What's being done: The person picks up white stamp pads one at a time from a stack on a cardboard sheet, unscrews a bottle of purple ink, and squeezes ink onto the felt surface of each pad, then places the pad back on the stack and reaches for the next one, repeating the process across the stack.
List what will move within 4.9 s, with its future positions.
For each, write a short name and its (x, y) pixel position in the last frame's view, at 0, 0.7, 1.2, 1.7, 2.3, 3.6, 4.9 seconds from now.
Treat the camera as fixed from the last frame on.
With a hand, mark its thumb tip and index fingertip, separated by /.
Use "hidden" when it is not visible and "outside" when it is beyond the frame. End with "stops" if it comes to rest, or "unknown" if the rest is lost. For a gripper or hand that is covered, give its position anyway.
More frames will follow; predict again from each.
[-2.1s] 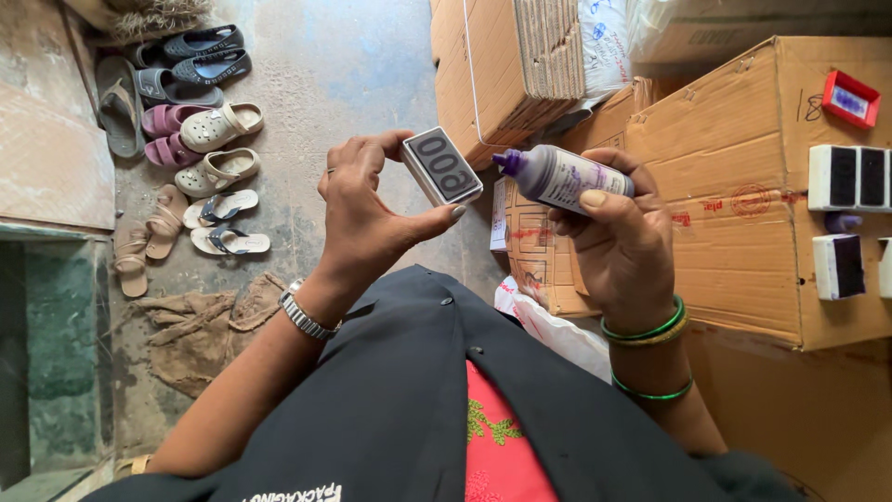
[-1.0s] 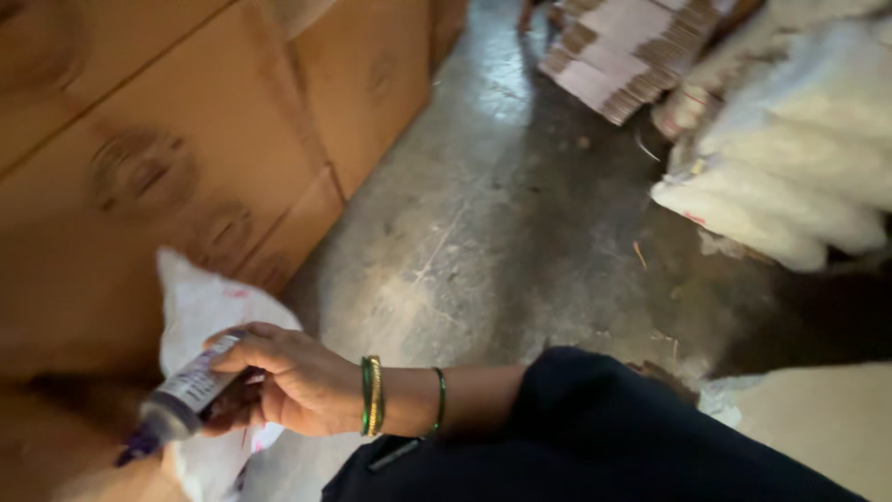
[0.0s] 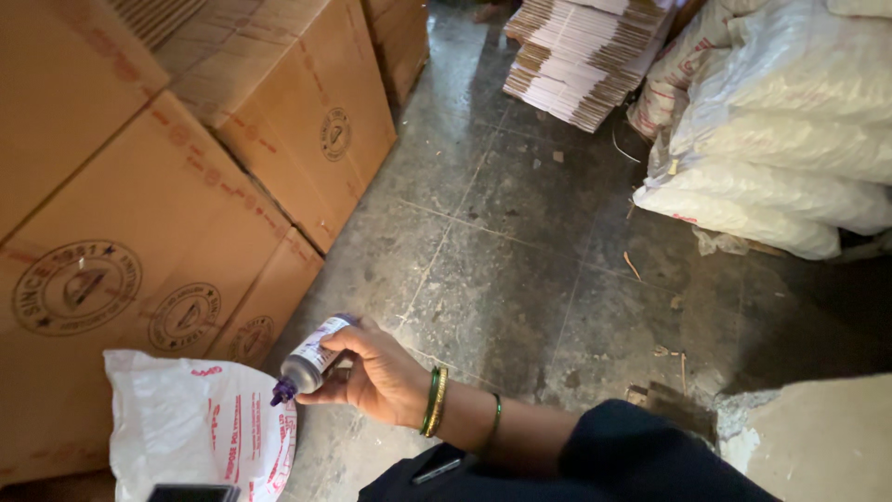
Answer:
purple ink bottle: (314, 357) outside outside outside outside outside outside
white stamp pad: (192, 494) outside outside outside outside outside outside
left hand: (219, 463)/(136, 457) outside outside outside outside outside outside
right hand: (327, 336)/(319, 329) outside outside outside outside outside outside

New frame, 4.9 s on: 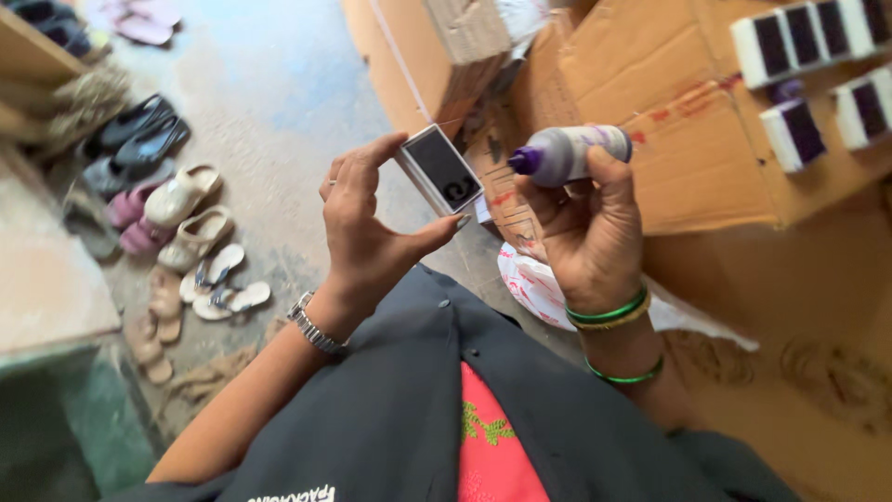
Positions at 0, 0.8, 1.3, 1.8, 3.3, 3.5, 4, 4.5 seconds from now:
purple ink bottle: (571, 153) (743, 196) (672, 168) (637, 156) (609, 185) (616, 191) (645, 176) (622, 175)
white stamp pad: (439, 170) (630, 205) (563, 193) (533, 197) (524, 215) (527, 217) (544, 226) (539, 222)
left hand: (453, 217)/(401, 138) (620, 249)/(615, 163) (567, 238)/(539, 157) (537, 243)/(501, 165) (534, 259)/(494, 183) (536, 262)/(498, 186) (549, 270)/(516, 193) (546, 265)/(511, 190)
right hand: (602, 149)/(585, 134) (719, 219)/(809, 159) (651, 192)/(726, 110) (619, 181)/(685, 99) (592, 213)/(656, 127) (604, 218)/(665, 135) (638, 194)/(697, 120) (605, 199)/(668, 116)

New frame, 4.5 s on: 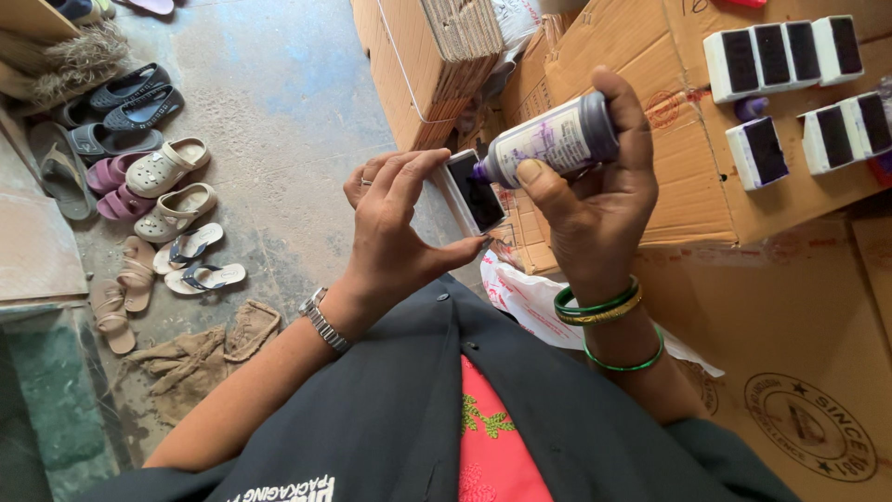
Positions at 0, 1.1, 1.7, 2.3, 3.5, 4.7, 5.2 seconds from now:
purple ink bottle: (548, 144) (534, 127) (541, 141) (737, 242) (876, 391) (554, 200) (474, 186)
white stamp pad: (472, 192) (467, 190) (471, 191) (616, 207) hidden (791, 154) (791, 154)
white stamp pad: (831, 138) (831, 138) (831, 138) (831, 138) (825, 149) (477, 234) (413, 225)
left hand: (479, 239)/(443, 154) (476, 238)/(439, 151) (478, 238)/(443, 152) (584, 242)/(592, 162) (796, 182)/(784, 131) (487, 269)/(457, 197) (438, 262)/(397, 186)
right hand: (529, 167)/(596, 86) (515, 152)/(580, 70) (523, 167)/(587, 85) (773, 256)/(772, 221) outside (537, 220)/(598, 152) (456, 211)/(510, 137)

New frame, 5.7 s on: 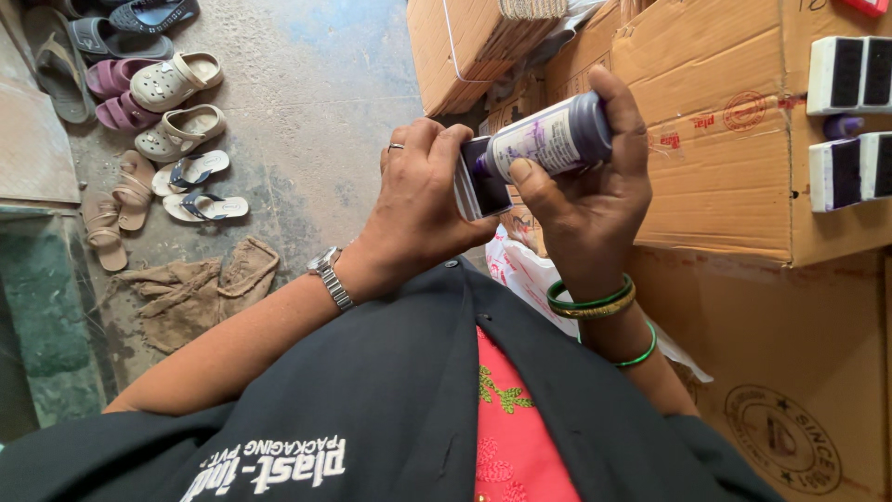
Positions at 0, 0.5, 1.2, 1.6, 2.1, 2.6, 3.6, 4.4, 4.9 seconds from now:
purple ink bottle: (546, 141) (558, 136) (580, 142) (573, 149) (562, 139) (570, 146) (573, 164) (600, 161) (579, 166)
white stamp pad: (482, 177) (492, 185) (500, 182) (499, 181) (501, 184) (501, 181) (505, 184) stops
left hand: (492, 217)/(467, 132) (499, 224)/(476, 137) (511, 222)/(482, 138) (506, 219)/(481, 137) (506, 221)/(484, 138) (503, 220)/(480, 138) (514, 223)/(486, 139) (514, 229)/(488, 146) (511, 225)/(489, 148)
right hand: (522, 165)/(595, 86) (535, 157)/(610, 84) (559, 162)/(628, 92) (550, 170)/(623, 95) (540, 161)/(610, 86) (547, 166)/(617, 91) (548, 186)/(620, 111) (581, 179)/(650, 115) (557, 187)/(625, 115)

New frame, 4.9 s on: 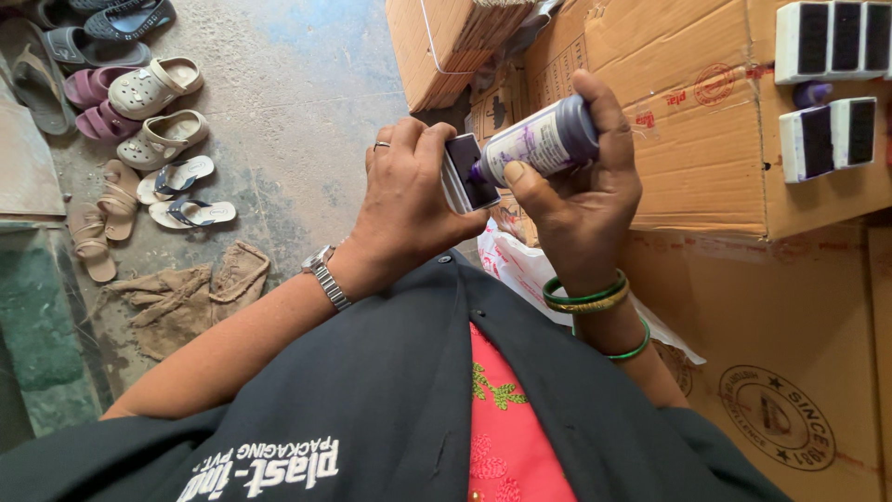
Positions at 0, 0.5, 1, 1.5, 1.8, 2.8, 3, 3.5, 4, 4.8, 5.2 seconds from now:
purple ink bottle: (537, 144) (543, 154) (552, 143) (625, 150) (711, 244) (866, 365) (875, 364) outside (675, 140) (498, 72) (514, 79)
white stamp pad: (470, 173) (468, 171) (471, 173) (486, 168) (535, 149) hidden hidden outside outside hidden hidden
white stamp pad: hidden hidden hidden outside outside outside (886, 133) outside (538, 145) (409, 127) (426, 130)
left hand: (479, 211)/(450, 132) (478, 210)/(447, 131) (481, 210)/(451, 129) (486, 207)/(471, 126) (542, 193)/(549, 103) (841, 170)/(875, 80) (844, 129)/(864, 78) (819, 210)/outside (527, 193)/(512, 110) (421, 181)/(391, 87) (437, 182)/(403, 90)
right hand: (516, 167)/(579, 88) (521, 177)/(586, 101) (532, 164)/(596, 93) (634, 165)/(681, 119) (743, 261)/(756, 230) (885, 384)/outside outside outside (687, 149)/(734, 100) (473, 95)/(548, 13) (490, 104)/(560, 21)

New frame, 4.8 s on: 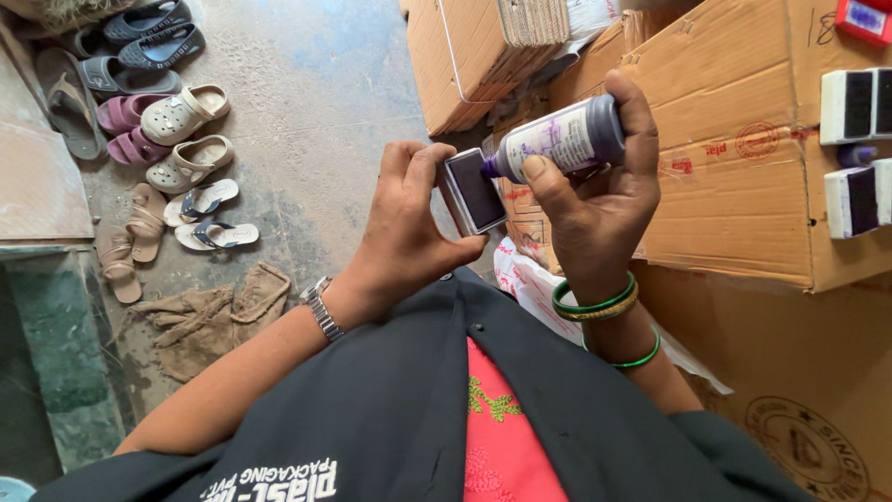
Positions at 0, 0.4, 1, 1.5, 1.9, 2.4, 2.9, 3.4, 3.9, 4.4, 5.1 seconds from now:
purple ink bottle: (557, 141) (572, 147) (564, 149) (548, 147) (542, 144) (536, 152) (556, 142) (556, 166) (554, 177) (555, 181) (569, 171)
right hand: (533, 162)/(608, 90) (547, 168)/(619, 96) (540, 170)/(609, 95) (528, 170)/(593, 92) (520, 166)/(588, 84) (513, 176)/(580, 92) (554, 155)/(601, 78) (534, 189)/(604, 110) (531, 200)/(600, 124) (530, 205)/(598, 126) (545, 191)/(612, 120)

